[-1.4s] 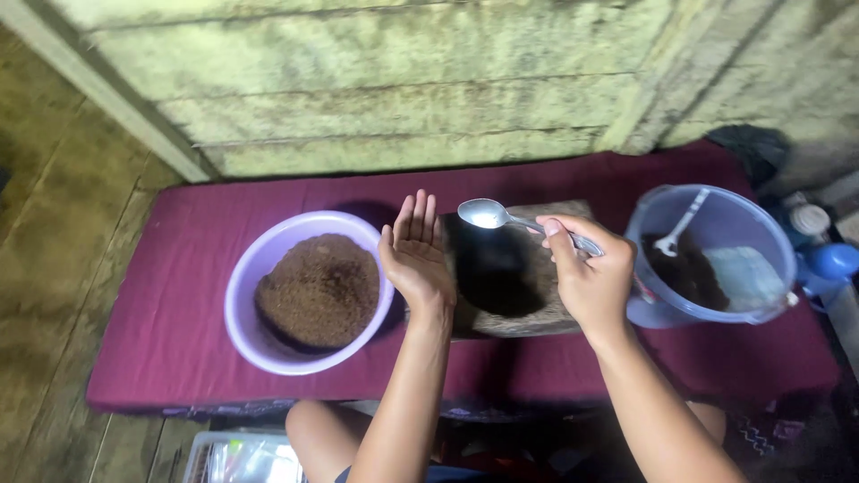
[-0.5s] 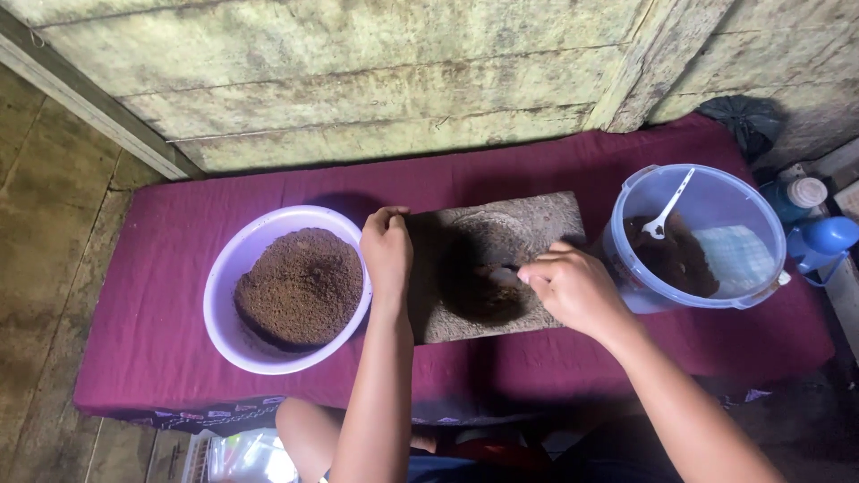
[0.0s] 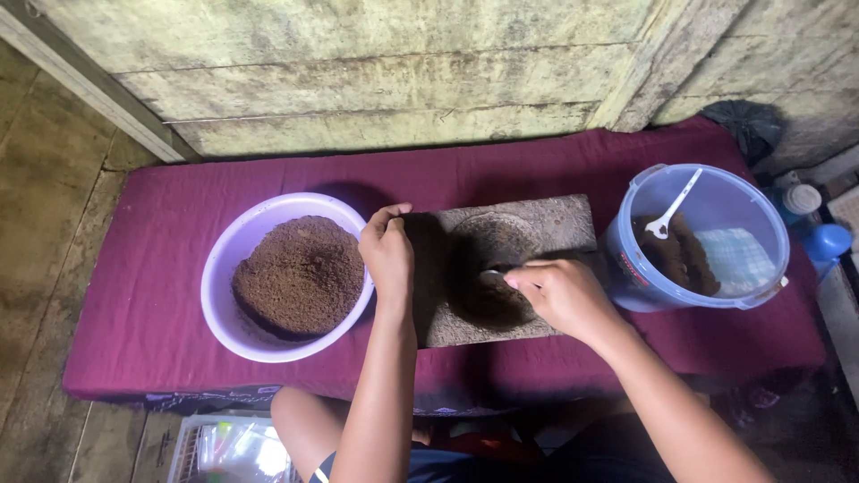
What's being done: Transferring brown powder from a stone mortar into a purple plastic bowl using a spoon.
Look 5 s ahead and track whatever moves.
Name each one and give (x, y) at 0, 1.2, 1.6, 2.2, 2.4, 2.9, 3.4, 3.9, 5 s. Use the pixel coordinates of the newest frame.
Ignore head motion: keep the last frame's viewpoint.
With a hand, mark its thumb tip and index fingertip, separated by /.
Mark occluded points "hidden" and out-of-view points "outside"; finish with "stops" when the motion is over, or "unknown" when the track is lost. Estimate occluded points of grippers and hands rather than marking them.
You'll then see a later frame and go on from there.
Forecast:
metal spoon: (506, 278) (534, 269) (501, 276) (537, 262) (521, 280) (520, 282) (526, 274) (552, 260) (555, 227)
left hand: (398, 226)/(411, 211) (399, 228)/(412, 214) (400, 230)/(412, 216) (400, 230)/(413, 216) (399, 230)/(414, 216) (399, 234)/(414, 218) (399, 233)/(414, 217) (398, 231)/(412, 216) (406, 192)/(414, 190)
right hand: (522, 281)/(502, 281) (547, 278)/(535, 280) (513, 279)/(503, 281) (556, 283)/(539, 275) (532, 286)/(524, 290) (530, 282)/(523, 279) (539, 262)/(526, 265) (579, 242)/(565, 240) (576, 205)/(561, 216)

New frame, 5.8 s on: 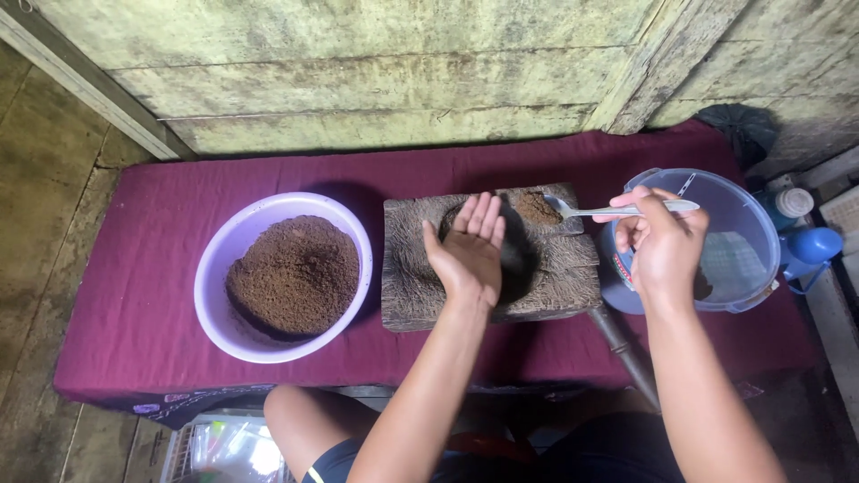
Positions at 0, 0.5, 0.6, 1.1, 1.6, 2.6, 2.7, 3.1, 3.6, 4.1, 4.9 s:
metal spoon: (607, 211) (556, 200) (537, 197) (385, 200) (272, 236) (538, 205) (551, 208) (531, 232) (512, 268) (503, 283) (512, 300)
rectangular stone mortar: (489, 258) (489, 258) (489, 258) (489, 258) (489, 258) (489, 258) (489, 258) (473, 253) (484, 267) (488, 275) (487, 276)
left hand: (423, 224)/(476, 196) (407, 213)/(459, 187) (390, 213)/(440, 183) (229, 267)/(275, 217) (141, 344)/(171, 290) (354, 212)/(395, 174) (367, 210)/(406, 175) (377, 182)/(380, 183) (371, 202)/(397, 208) (369, 212)/(397, 214) (366, 214)/(398, 216)
right hand: (635, 190)/(617, 207) (581, 175)/(565, 194) (562, 169)/(547, 184) (395, 172)/(387, 189) (279, 235)/(264, 234) (565, 201)/(548, 204) (577, 206)/(560, 209) (544, 232)/(530, 230) (520, 265)/(505, 264) (520, 275)/(515, 287) (522, 297)/(520, 311)

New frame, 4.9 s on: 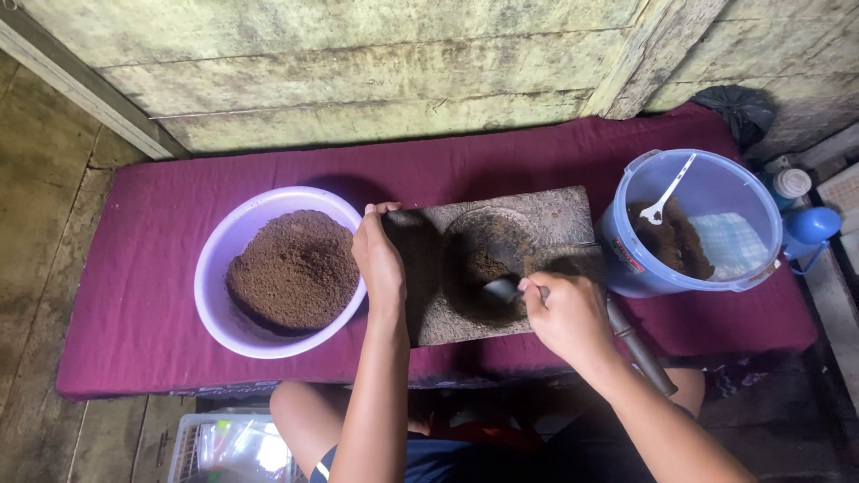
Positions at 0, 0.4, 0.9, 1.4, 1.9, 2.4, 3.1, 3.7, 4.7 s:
metal spoon: (518, 288) (511, 241) (521, 254) (505, 272) (509, 267) (541, 252) (545, 225) (563, 213) (514, 181)
rectangular stone mortar: (493, 266) (495, 268) (494, 268) (496, 269) (495, 271) (496, 271) (491, 250) stops
left hand: (368, 206)/(400, 207) (367, 207)/(400, 207) (369, 208)/(402, 209) (368, 211)/(400, 210) (366, 213)/(400, 210) (367, 213)/(401, 211) (369, 189)/(401, 194) (370, 198)/(391, 184) (374, 223)/(410, 189)
right hand: (529, 285)/(527, 299) (522, 248)/(510, 244) (533, 259)/(520, 260) (509, 272)/(510, 282) (525, 255)/(515, 255) (565, 235)/(553, 237) (565, 207)/(553, 209) (585, 193)/(574, 197) (535, 152)/(527, 164)

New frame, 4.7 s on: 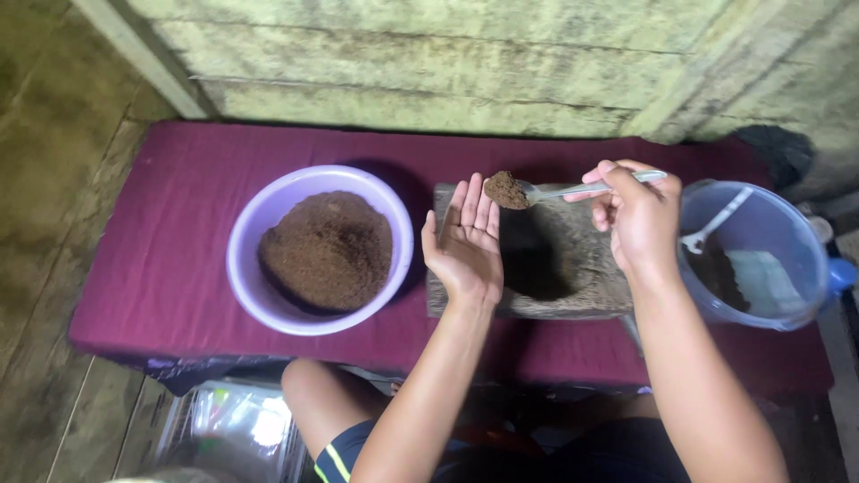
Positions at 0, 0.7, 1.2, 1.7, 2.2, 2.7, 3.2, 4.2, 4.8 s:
metal spoon: (574, 189) (347, 213) (441, 194) (628, 210) (571, 236) (582, 269) (590, 273) (558, 295) (538, 307)
rectangular stone mortar: (532, 252) (532, 252) (532, 252) (532, 252) (530, 252) (539, 269) (542, 277) stops
left hand: (427, 212)/(464, 182) (210, 321)/(216, 277) (277, 272)/(294, 226) (434, 189)/(458, 159) (442, 181)/(442, 181) (429, 194)/(450, 197) (426, 201)/(453, 202) stops
right hand: (602, 163)/(590, 173) (347, 206)/(335, 210) (460, 178)/(441, 182) (663, 196)/(641, 197) (584, 236)/(572, 229) (608, 274)/(589, 272) (608, 279)/(592, 275) (569, 292)/(567, 305) (559, 303)/(548, 308)

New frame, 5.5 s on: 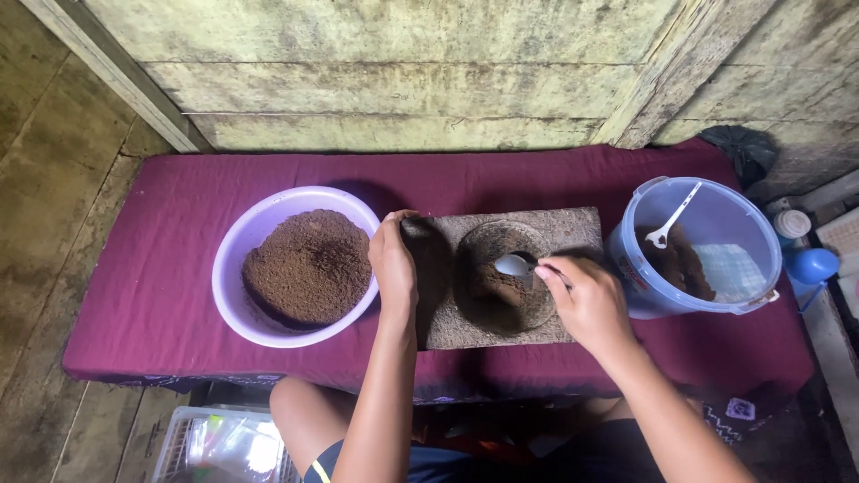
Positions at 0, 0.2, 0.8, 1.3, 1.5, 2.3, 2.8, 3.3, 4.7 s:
metal spoon: (534, 268) (520, 258) (513, 249) (527, 269) (541, 280) (515, 284) (541, 268) (562, 245) (565, 195)
rectangular stone mortar: (505, 278) (506, 279) (505, 281) (505, 282) (506, 282) (506, 279) (505, 272) (502, 254) (504, 256)
left hand: (390, 215)/(419, 211) (391, 217)/(420, 212) (391, 217)/(420, 213) (391, 217)/(419, 214) (392, 219)/(421, 214) (391, 217)/(419, 214) (393, 205)/(421, 208) (404, 185)/(415, 192) (410, 211)/(445, 183)
right hand: (541, 270)/(538, 264) (527, 268)/(517, 262) (526, 267)/(511, 261) (538, 277)/(524, 273) (548, 289)/(544, 287) (529, 283)/(521, 281) (565, 259)/(551, 260) (584, 234)/(572, 234) (591, 176)/(576, 184)

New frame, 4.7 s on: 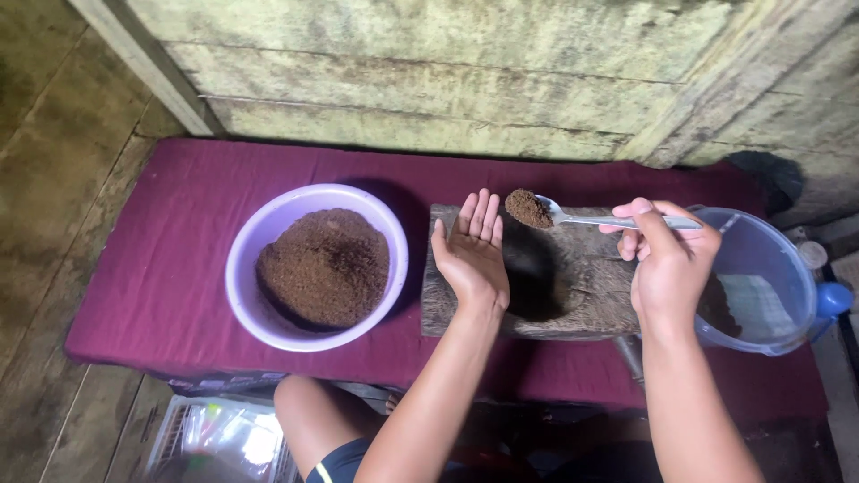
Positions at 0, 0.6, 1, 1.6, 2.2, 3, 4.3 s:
metal spoon: (604, 220) (393, 214) (324, 244) (472, 218) (602, 252) (537, 298) (557, 294)
rectangular stone mortar: (532, 271) (532, 271) (532, 271) (532, 271) (532, 271) (528, 292) (529, 295)
left hand: (438, 222)/(474, 194) (206, 299)/(236, 249) (179, 334)/(204, 281) (301, 248)/(335, 208) (439, 191)/(426, 173) (423, 221)/(449, 220) (423, 221)/(451, 221)
right hand: (634, 203)/(618, 210) (410, 194)/(398, 204) (336, 245)/(324, 244) (492, 209)/(484, 213) (615, 256)/(604, 252) (547, 303)/(539, 307) (572, 295)/(560, 296)

